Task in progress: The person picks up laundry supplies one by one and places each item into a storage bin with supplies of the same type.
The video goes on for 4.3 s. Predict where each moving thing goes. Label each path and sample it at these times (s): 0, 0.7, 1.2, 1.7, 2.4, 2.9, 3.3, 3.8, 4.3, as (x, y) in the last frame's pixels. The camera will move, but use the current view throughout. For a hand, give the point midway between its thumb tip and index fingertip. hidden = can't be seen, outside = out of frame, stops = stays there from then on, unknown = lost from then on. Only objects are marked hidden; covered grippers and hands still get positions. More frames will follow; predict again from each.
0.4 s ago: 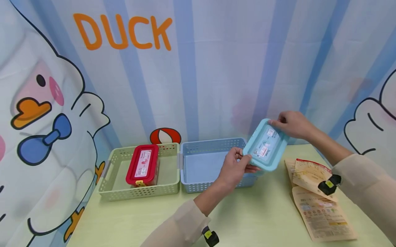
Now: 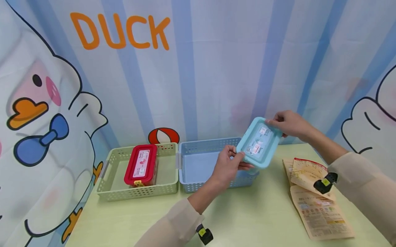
teal-lidded plastic box: (259, 143) (248, 141) (240, 142) (235, 143) (225, 146) (220, 145) (216, 143) (211, 141) (206, 139)
left hand: (237, 151) (229, 150) (222, 151) (219, 153) (210, 155) (204, 154) (201, 152) (196, 152) (191, 153)
right hand: (263, 125) (257, 126) (249, 125) (245, 127) (237, 134) (233, 134) (230, 132) (225, 130) (221, 125)

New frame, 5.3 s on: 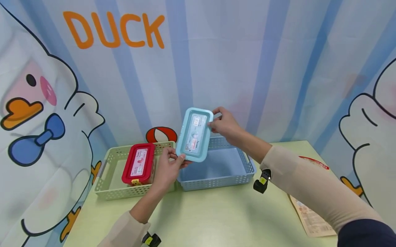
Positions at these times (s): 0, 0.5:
teal-lidded plastic box: (194, 134) (185, 131)
right hand: (208, 120) (197, 115)

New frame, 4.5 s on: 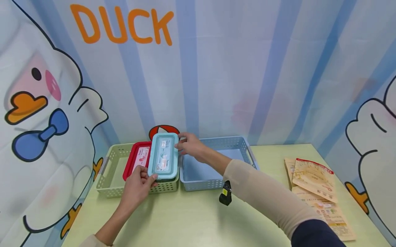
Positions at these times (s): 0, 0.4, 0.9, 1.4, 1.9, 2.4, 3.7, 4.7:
left hand: (157, 171) (156, 171) (157, 171) (158, 173) (157, 173) (157, 173) (158, 174) (166, 149)
right hand: (177, 140) (176, 142) (176, 143) (175, 146) (175, 147) (175, 148) (175, 151) (196, 145)

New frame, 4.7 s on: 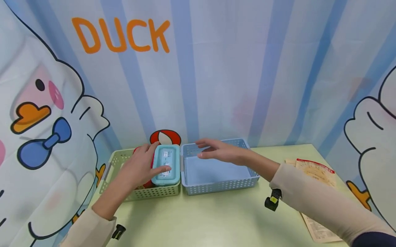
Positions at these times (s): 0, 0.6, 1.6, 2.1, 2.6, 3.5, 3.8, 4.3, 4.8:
left hand: (167, 153) (175, 142) (180, 149) (182, 154) (197, 160) (219, 167) (228, 167) (253, 175) (276, 188)
right hand: (196, 148) (213, 146) unknown

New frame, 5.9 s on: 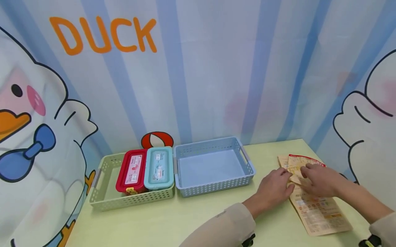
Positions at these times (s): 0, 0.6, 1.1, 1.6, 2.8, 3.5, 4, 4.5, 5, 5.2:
tan printed pouch: (304, 172) (305, 170) (299, 168) (295, 166) (288, 153) (282, 149) (273, 144) (262, 143) (254, 140) (249, 140)
left hand: (284, 175) (286, 178) (283, 176) (279, 176) (270, 156) (263, 148) (253, 142) (240, 136) (231, 131) (227, 129)
right hand: (294, 179) (299, 181) (298, 178) (301, 170) (295, 145) (290, 135) (283, 128) (273, 127) (268, 128) (264, 133)

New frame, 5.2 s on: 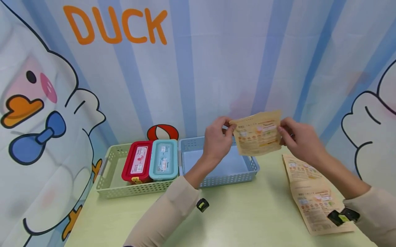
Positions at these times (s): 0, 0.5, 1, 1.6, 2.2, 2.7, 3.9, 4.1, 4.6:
tan printed pouch: (257, 133) (250, 132) (244, 126) (234, 120) (224, 122) (219, 129) (209, 152) (209, 153) (207, 158)
left hand: (233, 125) (224, 123) (223, 126) (217, 125) (210, 127) (206, 132) (205, 151) (204, 152) (202, 154)
right hand: (270, 129) (264, 131) (259, 126) (250, 122) (237, 125) (233, 127) (222, 146) (222, 147) (217, 152)

